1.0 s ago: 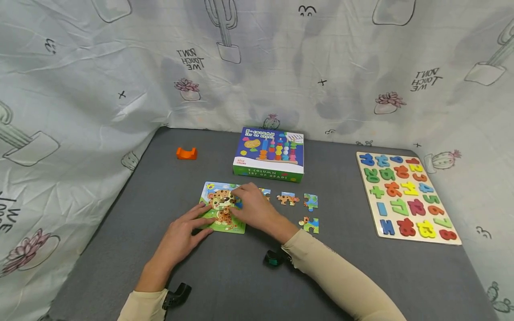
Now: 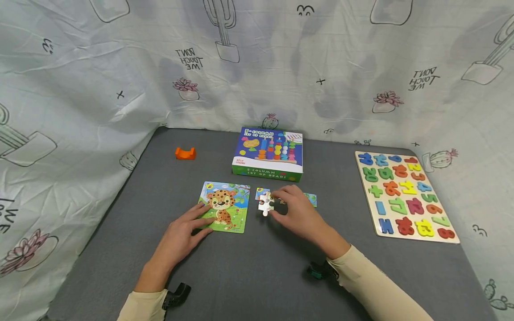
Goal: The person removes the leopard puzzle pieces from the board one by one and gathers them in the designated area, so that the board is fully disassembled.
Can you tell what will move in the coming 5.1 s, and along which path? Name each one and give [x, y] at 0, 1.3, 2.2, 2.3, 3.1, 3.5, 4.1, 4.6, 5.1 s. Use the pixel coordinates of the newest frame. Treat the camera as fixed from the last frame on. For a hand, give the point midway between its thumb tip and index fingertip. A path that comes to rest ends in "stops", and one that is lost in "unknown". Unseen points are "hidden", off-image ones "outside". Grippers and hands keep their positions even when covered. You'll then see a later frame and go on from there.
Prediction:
leopard face puzzle piece: [265, 204] [286, 218] stops
right hand: [268, 207] [288, 221] [273, 211] [267, 209] [225, 202] [215, 209] [215, 209] [212, 204] [211, 203]

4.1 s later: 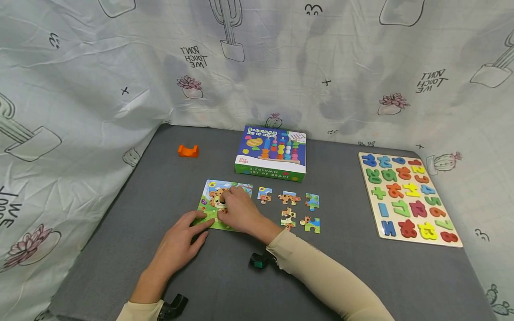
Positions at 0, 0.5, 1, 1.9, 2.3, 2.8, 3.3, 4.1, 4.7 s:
leopard cheek and flowers puzzle piece: [208, 202] [209, 201] [210, 201] [231, 200] [248, 200] [258, 207] [261, 213] stops
right hand: [217, 208] [214, 203] [214, 202] [232, 200] [245, 201] [260, 208] [264, 215] [259, 214] [237, 220]

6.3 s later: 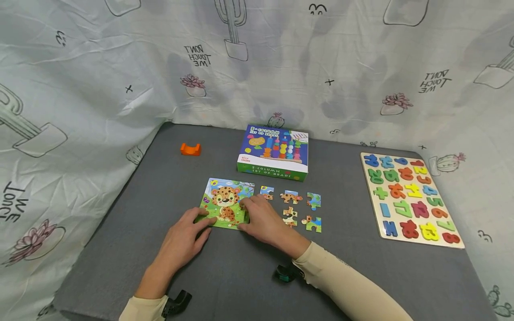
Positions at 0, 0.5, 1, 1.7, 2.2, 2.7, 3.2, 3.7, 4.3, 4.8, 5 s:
green corner puzzle piece with leopard tail: [239, 218] [239, 218] [237, 215] [241, 213] [258, 212] [278, 217] [301, 223] [314, 238] [315, 247] stops
right hand: [235, 218] [236, 217] [234, 216] [240, 215] [257, 216] [277, 220] [300, 227] [313, 243] [312, 251] stops

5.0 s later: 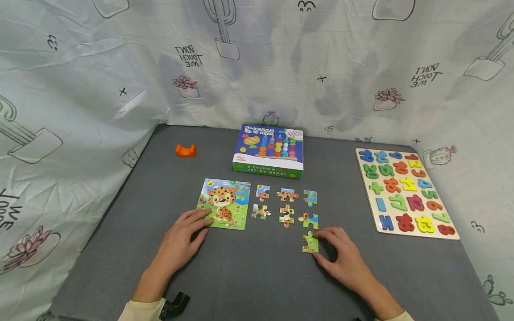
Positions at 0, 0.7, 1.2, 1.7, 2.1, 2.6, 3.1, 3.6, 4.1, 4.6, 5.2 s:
leopard body puzzle piece: [222, 218] [222, 218] [222, 218] [222, 218] [222, 218] [222, 218] [221, 216] [221, 215] [221, 215] [234, 216] [254, 218]
right hand: [311, 248] [297, 220] [261, 206] [232, 209] [219, 215] [220, 220] [220, 218] [220, 218] [222, 216] [233, 217] [253, 222]

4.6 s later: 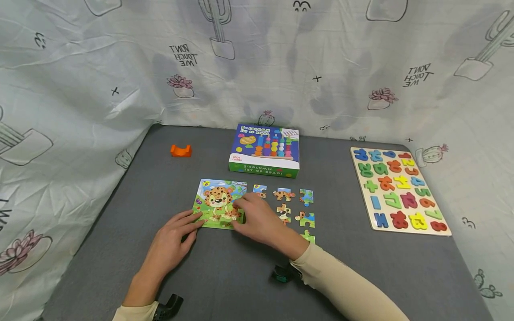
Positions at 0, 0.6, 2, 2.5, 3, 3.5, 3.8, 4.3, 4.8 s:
leopard body puzzle piece: [231, 216] [251, 218] [282, 236] [282, 238] [286, 237] stops
right hand: [230, 217] [250, 222] [284, 240] [285, 243] [285, 233] [247, 218] [218, 218] [201, 222] [204, 214]

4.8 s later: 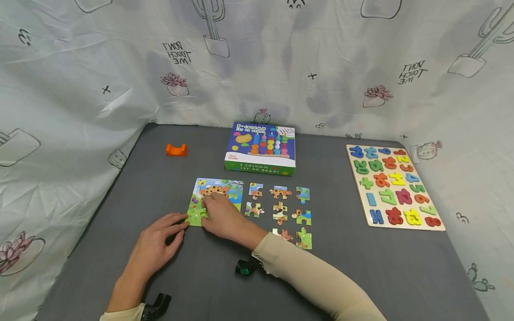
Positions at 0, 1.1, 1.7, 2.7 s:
green grass corner puzzle piece: [197, 216] [204, 216] [232, 220] [249, 233]
right hand: [200, 214] [209, 212] [236, 217] [251, 232]

